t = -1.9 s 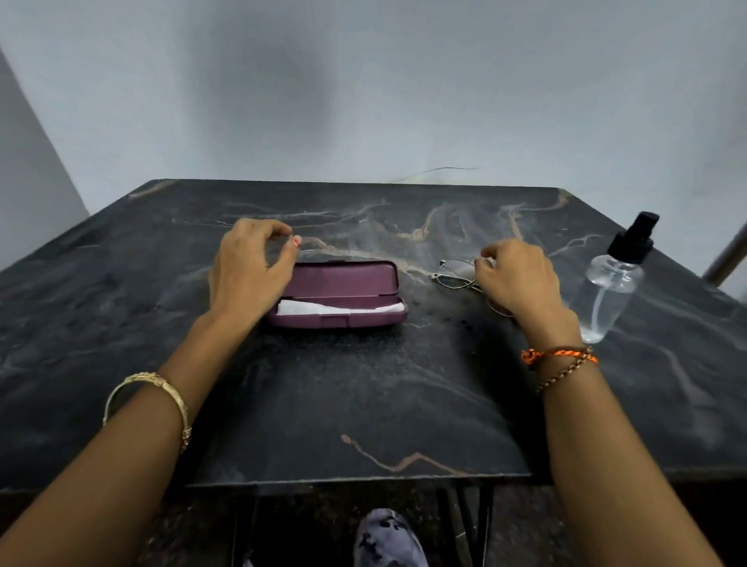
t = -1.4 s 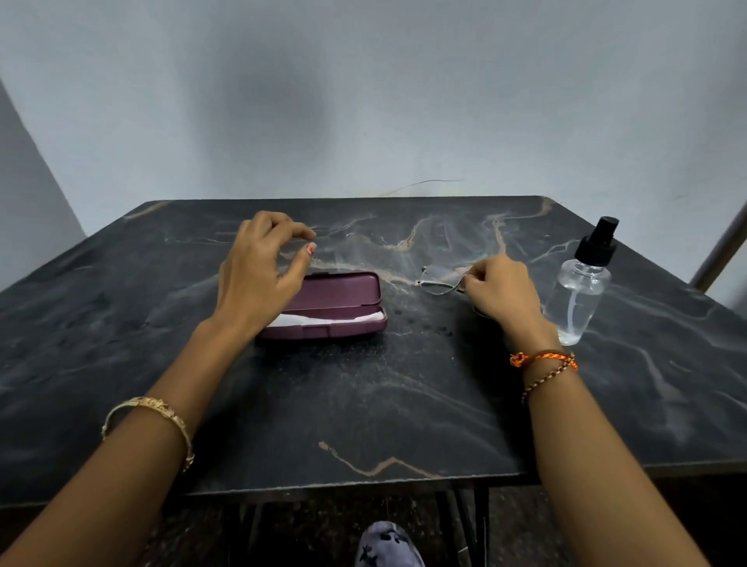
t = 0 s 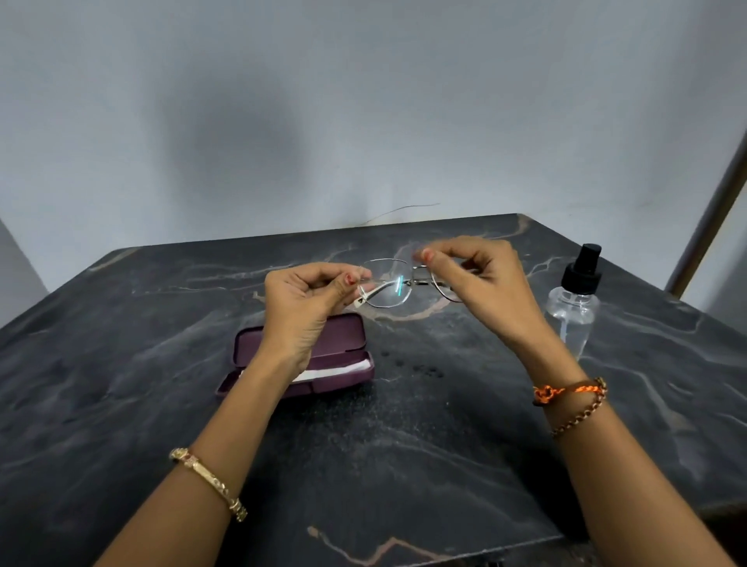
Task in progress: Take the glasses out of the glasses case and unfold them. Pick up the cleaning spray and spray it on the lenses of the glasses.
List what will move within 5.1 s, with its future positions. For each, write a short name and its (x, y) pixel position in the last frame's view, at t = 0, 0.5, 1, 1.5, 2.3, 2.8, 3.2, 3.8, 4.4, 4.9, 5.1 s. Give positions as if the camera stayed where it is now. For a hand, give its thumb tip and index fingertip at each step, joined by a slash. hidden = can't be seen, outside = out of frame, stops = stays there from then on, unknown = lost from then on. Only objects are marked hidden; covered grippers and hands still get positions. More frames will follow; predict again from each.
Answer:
metal-framed eyeglasses: (413, 282) (384, 232) hidden (500, 263) (623, 218) (615, 239) (590, 236) (521, 256) (516, 264) (521, 252) (527, 254)
clear spray bottle with black nozzle: (573, 309) (573, 309) (573, 309) (573, 309) (573, 309) (568, 314) (581, 299) (500, 308) (499, 305) (545, 303) (542, 307)
left hand: (359, 276)/(364, 271) (326, 254)/(337, 252) (320, 243)/(321, 243) (358, 265)/(366, 259) (421, 239)/(430, 227) (422, 255)/(428, 243) (415, 255)/(422, 244) (418, 260)/(423, 246) (421, 262)/(423, 248) (406, 260)/(410, 250) (405, 260)/(409, 252)
right hand: (425, 250)/(408, 251) (470, 235)/(456, 223) (475, 225)/(472, 220) (497, 220)/(480, 213) (541, 313)/(589, 241) (542, 314)/(587, 236) (545, 303)/(593, 210) (476, 314)/(479, 234) (475, 308)/(480, 228) (512, 291)/(544, 219) (512, 296)/(539, 229)

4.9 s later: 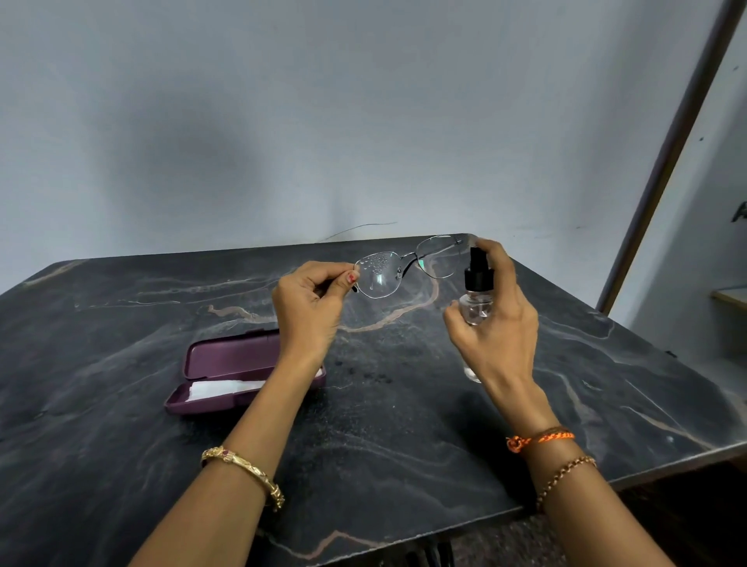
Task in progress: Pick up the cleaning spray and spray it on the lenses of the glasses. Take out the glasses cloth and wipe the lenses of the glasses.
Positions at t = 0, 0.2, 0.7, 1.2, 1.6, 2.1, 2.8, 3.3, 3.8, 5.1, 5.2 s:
metal-framed eyeglasses: (410, 263) (409, 264) (408, 266) (405, 263) (393, 247) (391, 246) (242, 231) (246, 252) (248, 258) (301, 229) (315, 226)
clear spray bottle with black nozzle: (477, 312) (476, 316) (484, 312) (498, 305) (505, 314) (501, 318) (504, 325) stops
white cleaning cloth: (240, 386) (240, 386) (240, 386) (240, 386) (240, 386) (240, 386) (240, 386) (240, 386) (237, 398) (376, 266) (387, 254)
left hand: (356, 274)/(359, 265) (356, 273)/(358, 266) (354, 275)/(357, 261) (352, 272)/(352, 260) (341, 266)/(341, 255) (340, 262)/(334, 250) (179, 250)/(171, 237) (182, 271)/(168, 252) (188, 274)/(173, 256) (242, 250)/(237, 240) (258, 248)/(253, 239)
right hand: (450, 301)/(475, 239) (451, 307)/(471, 247) (460, 302)/(480, 241) (478, 290)/(532, 237) (464, 296)/(515, 269) (468, 303)/(523, 264) (306, 333)/(297, 335) (275, 375)/(269, 374) (275, 387)/(269, 388) (387, 264)/(379, 259) (398, 256)/(390, 254)

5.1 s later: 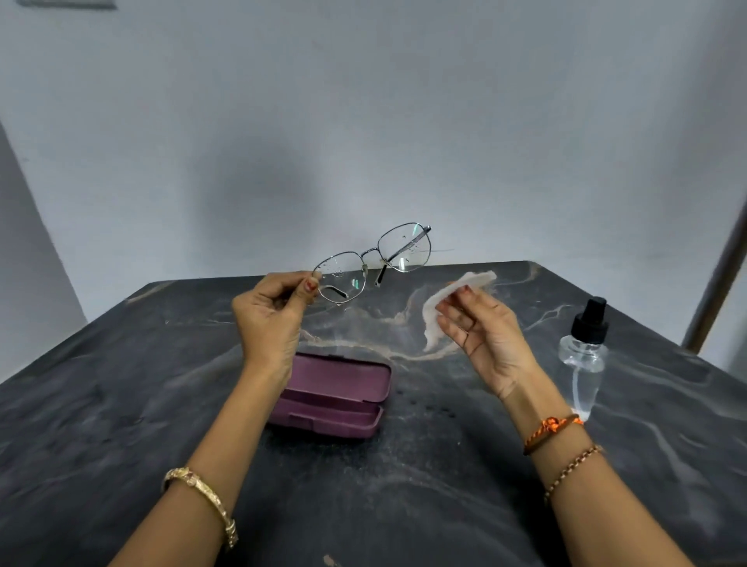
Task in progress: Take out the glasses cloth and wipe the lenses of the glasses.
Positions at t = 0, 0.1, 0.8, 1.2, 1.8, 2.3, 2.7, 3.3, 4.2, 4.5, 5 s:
metal-framed eyeglasses: (372, 261) (385, 257) (411, 305) (411, 306) (414, 308) (423, 313) (420, 312) (419, 317) (410, 320) stops
white cleaning cloth: (448, 299) (459, 287) (446, 293) (439, 299) (442, 304) (454, 311) (444, 305) (449, 309) (440, 319) (445, 332) (449, 311)
left hand: (319, 280)/(314, 270) (332, 277)/(328, 269) (361, 313)/(365, 305) (360, 314)/(364, 305) (362, 317)/(368, 310) (372, 325)/(376, 315) (370, 324)/(375, 317) (370, 326)/(374, 311) (361, 323)/(364, 307) stops
right hand: (455, 296)/(447, 291) (465, 288)/(458, 286) (448, 289)/(455, 282) (441, 291)/(439, 287) (452, 287)/(447, 285) (436, 309)/(449, 297) (439, 307)/(442, 287) (448, 299)/(454, 291) (431, 315)/(437, 299) (434, 328)/(438, 307) (446, 301)/(450, 298)

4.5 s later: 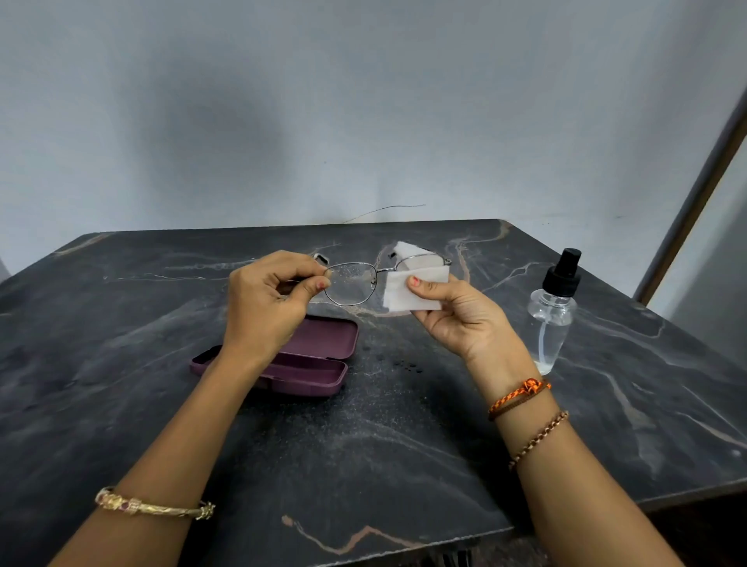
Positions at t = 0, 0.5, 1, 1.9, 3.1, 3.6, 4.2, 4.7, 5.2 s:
white cleaning cloth: (414, 284) (419, 262) (423, 266) (425, 261) (414, 271) (420, 267) (430, 265) (425, 265) (422, 269)
left hand: (324, 277)/(329, 260) (324, 280)/(331, 263) (332, 286)/(339, 271) (325, 283)/(331, 269) (329, 284)/(333, 268) (332, 286)/(337, 273) (326, 281)/(330, 265) (333, 283)/(337, 269) (333, 285)/(337, 274)
right hand: (403, 282)/(408, 260) (417, 253)/(421, 249) (412, 256)/(425, 254) (422, 250)/(421, 252) (395, 270)/(408, 249) (408, 260)/(421, 253) (416, 257)/(429, 244) (414, 257)/(428, 255) (403, 265)/(422, 249)

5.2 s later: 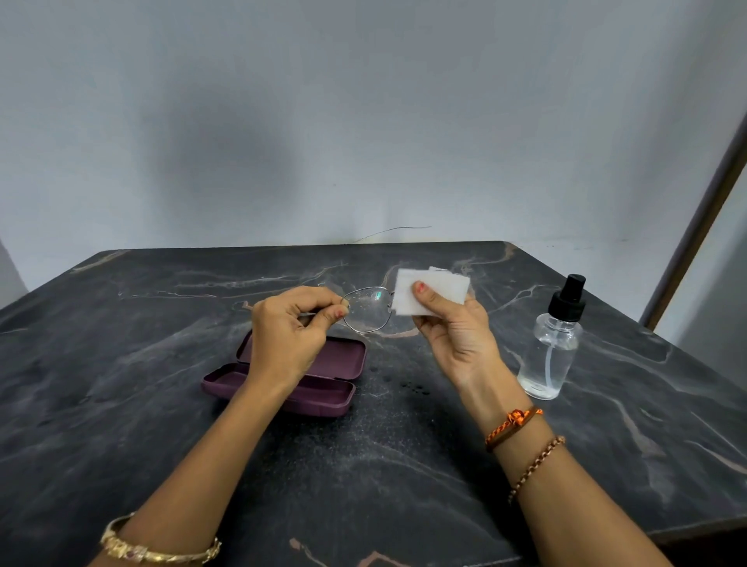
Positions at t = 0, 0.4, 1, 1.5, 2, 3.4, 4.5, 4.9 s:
metal-framed eyeglasses: (394, 300) (398, 296) (406, 304) (388, 294) (365, 259) (351, 254) (399, 265) (411, 275)
white cleaning cloth: (430, 292) (444, 280) (446, 284) (433, 295) (438, 288) (387, 301) (370, 293) (376, 291)
left hand: (342, 306)/(347, 296) (341, 306)/(346, 290) (348, 310)/(353, 298) (332, 297)/(336, 280) (314, 281)/(315, 276) (306, 278)/(302, 272) (342, 298)/(343, 276) (359, 310)/(361, 292)
right hand: (411, 287)/(429, 273) (428, 273)/(435, 271) (430, 271)/(437, 271) (414, 288)/(425, 282) (433, 272)/(432, 279) (391, 282)/(399, 284) (375, 286)/(378, 271) (394, 279)/(389, 283)

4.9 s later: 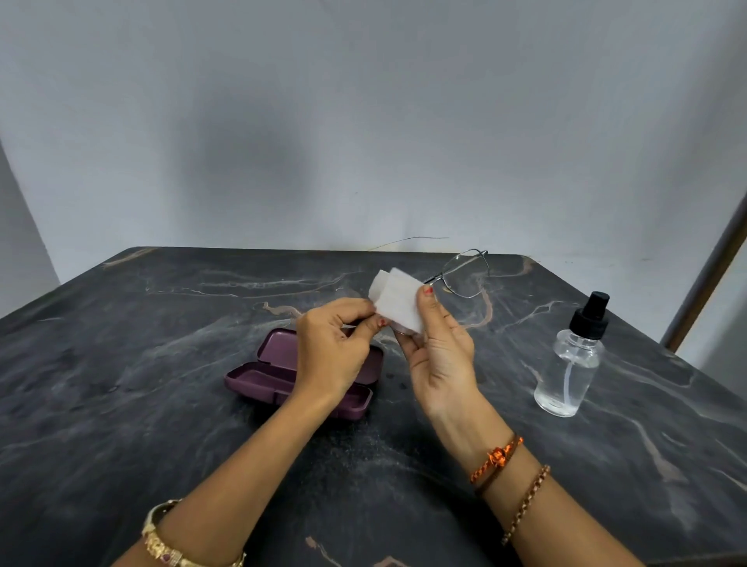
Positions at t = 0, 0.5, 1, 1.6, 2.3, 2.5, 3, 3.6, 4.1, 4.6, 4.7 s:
metal-framed eyeglasses: (433, 285) (439, 300) (438, 301) (435, 304) (442, 302) (438, 303) (440, 299) (451, 277) (448, 292) (440, 296) (437, 290)
white cleaning cloth: (398, 299) (402, 306) (404, 310) (405, 311) (407, 311) (408, 311) (410, 308) (428, 301) (423, 308) (406, 308) (412, 311)
right hand: (416, 288)/(410, 292) (395, 300)/(404, 293) (387, 312)/(396, 295) (395, 305)/(397, 293) (392, 307)/(400, 292) (392, 305)/(394, 288) (395, 303)/(394, 289) (423, 286)/(413, 280) (412, 297)/(419, 293) (394, 300)/(403, 288) (398, 303)/(413, 290)

